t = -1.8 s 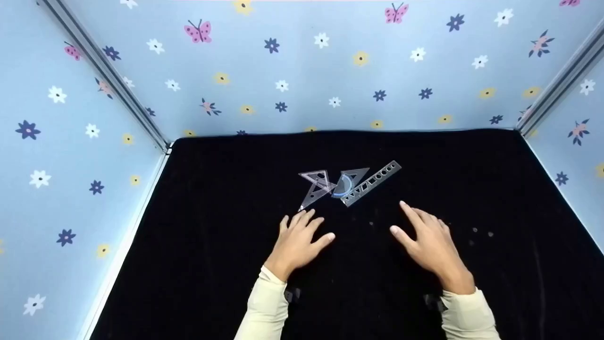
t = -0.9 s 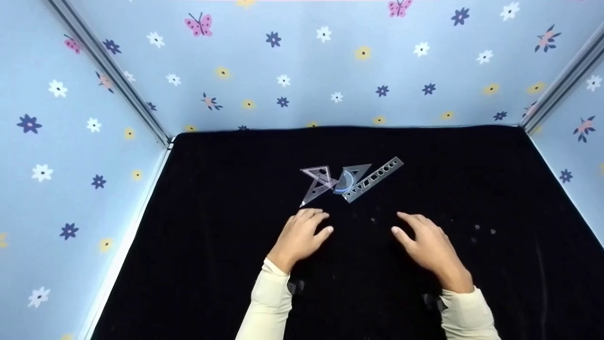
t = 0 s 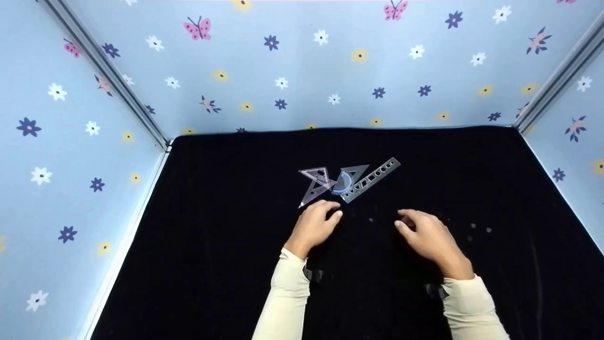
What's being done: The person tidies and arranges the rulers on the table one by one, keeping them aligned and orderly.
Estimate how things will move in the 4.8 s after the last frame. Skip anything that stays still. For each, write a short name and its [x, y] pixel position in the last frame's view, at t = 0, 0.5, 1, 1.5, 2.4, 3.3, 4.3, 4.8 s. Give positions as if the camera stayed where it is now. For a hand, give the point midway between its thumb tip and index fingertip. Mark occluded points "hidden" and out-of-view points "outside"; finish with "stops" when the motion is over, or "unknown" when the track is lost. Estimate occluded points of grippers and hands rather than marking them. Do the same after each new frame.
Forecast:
right hand: [390, 212] [389, 203] [390, 196] [393, 187] [388, 172] [391, 163] stops

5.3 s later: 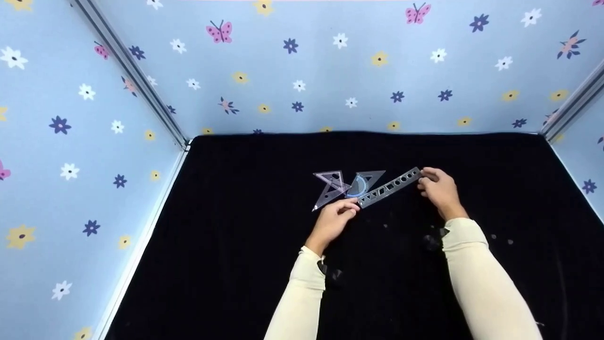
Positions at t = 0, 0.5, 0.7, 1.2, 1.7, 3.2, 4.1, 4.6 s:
clear straight stencil ruler: [389, 189] [390, 191] [390, 192] [389, 191] [386, 192] [370, 196] [356, 204] [348, 210]
left hand: [350, 205] [349, 204] [347, 202] [345, 200] [341, 200] [321, 200] [308, 202] [299, 202]
right hand: [415, 170] [419, 170] [419, 171] [418, 173] [416, 175] [400, 181] [391, 196] [383, 206]

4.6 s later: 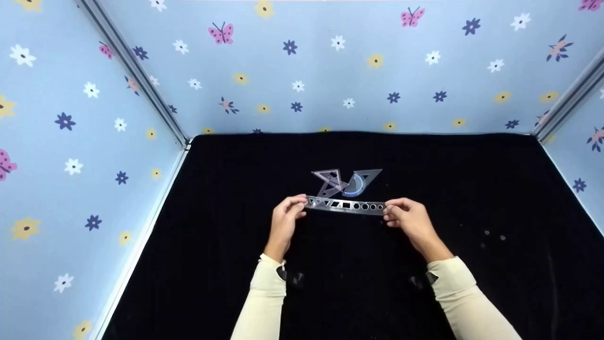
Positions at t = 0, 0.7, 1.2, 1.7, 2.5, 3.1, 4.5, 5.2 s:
clear straight stencil ruler: [345, 207] [339, 210] [335, 214] [329, 219] [323, 225] [317, 229] [305, 231] [300, 228]
left hand: [298, 198] [294, 194] [290, 193] [287, 195] [285, 193] [286, 193] [294, 190] [294, 188]
right hand: [379, 203] [371, 212] [365, 220] [356, 230] [344, 242] [334, 250] [307, 261] [297, 257]

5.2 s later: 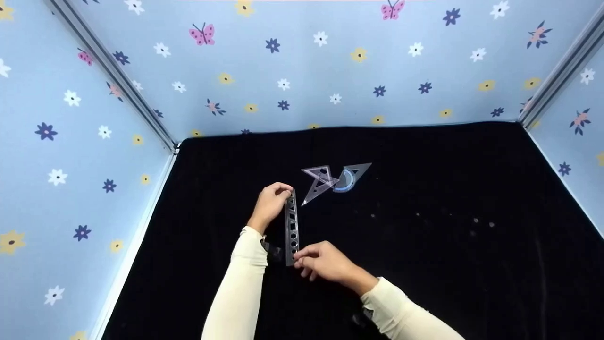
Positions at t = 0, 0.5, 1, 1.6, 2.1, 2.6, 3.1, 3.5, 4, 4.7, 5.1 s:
clear straight stencil ruler: [292, 227] [283, 224] [279, 223] [281, 224] [283, 223] [283, 224] [286, 222] [287, 224] [288, 223] [284, 230] [284, 230]
right hand: [290, 255] [283, 256] [280, 254] [279, 255] [279, 254] [280, 253] [277, 252] [280, 254] [290, 256] [306, 247] [308, 249]

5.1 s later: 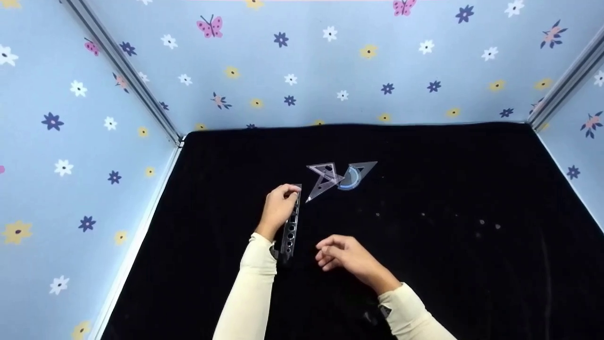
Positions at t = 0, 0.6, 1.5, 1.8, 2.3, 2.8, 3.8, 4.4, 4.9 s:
left hand: [291, 187] [306, 191] [304, 195] [306, 197] [305, 199] stops
right hand: [311, 245] [313, 246] [312, 246] [312, 247] [313, 241] [324, 218] [340, 187] stops

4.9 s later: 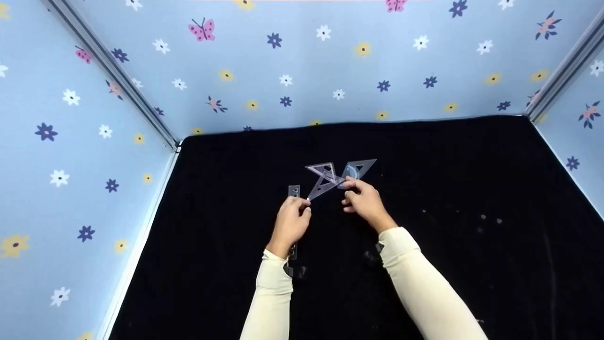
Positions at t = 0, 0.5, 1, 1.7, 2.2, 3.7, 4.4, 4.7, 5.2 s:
long purple transparent set square: [325, 184] [324, 184] [325, 185] [325, 186] [327, 187] [335, 194] stops
right hand: [337, 186] [336, 184] [338, 183] [338, 184] [343, 181] [350, 180] stops

